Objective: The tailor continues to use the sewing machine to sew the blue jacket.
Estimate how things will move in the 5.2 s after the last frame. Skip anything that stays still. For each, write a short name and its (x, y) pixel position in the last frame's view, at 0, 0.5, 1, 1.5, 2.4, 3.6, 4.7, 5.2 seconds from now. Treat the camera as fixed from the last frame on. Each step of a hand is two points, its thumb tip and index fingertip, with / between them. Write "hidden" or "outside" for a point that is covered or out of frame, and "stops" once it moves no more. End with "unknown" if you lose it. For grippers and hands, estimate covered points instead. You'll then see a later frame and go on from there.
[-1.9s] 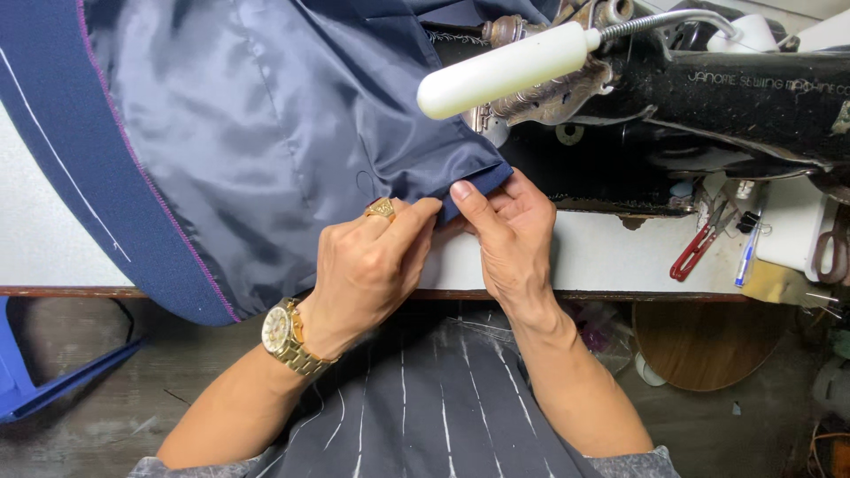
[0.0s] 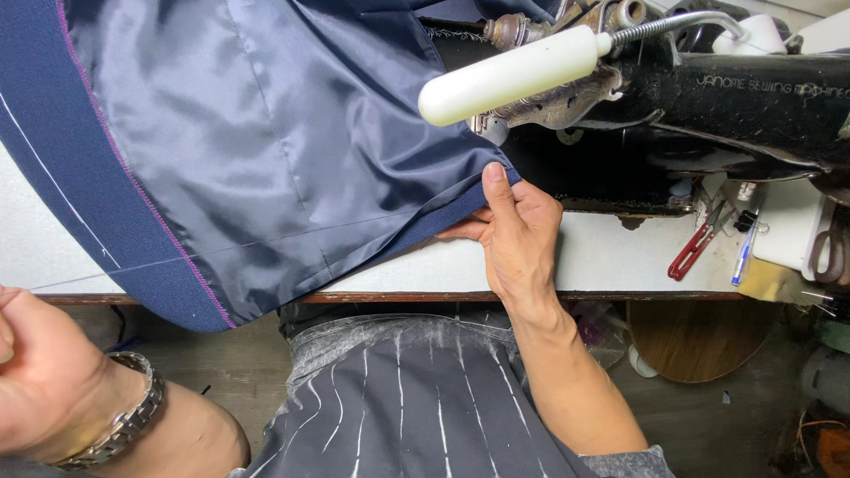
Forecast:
sewing needle with dark thread: hidden hidden hidden (413, 231) (407, 214) (419, 212) stops
right hand: (493, 175)/(482, 215) (472, 175)/(453, 201) (447, 203)/(456, 216) (431, 192)/(438, 191) (428, 200)/(443, 185) (438, 198)/(451, 188) (443, 200)/(451, 189) (444, 203)/(451, 193)

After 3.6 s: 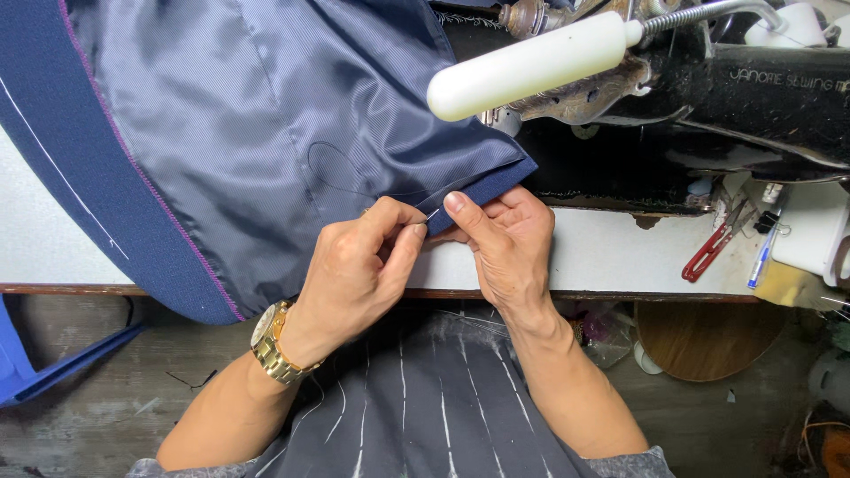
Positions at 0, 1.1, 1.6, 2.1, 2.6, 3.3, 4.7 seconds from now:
sewing needle with dark thread: (430, 216) (431, 216) (431, 215) (433, 217) (434, 220) (426, 221) (242, 285)
left hand: (415, 229)/(423, 238) (415, 228)/(425, 234) (419, 226)/(427, 233) (420, 223)/(427, 237) (421, 224)/(428, 238) (411, 229)/(416, 236) (117, 278)/(116, 274)
right hand: (450, 201)/(464, 190) (454, 202)/(463, 190) (455, 204)/(463, 193) (453, 207)/(462, 197) (455, 212)/(463, 204) (458, 209)/(466, 191) (469, 200)/(476, 193)

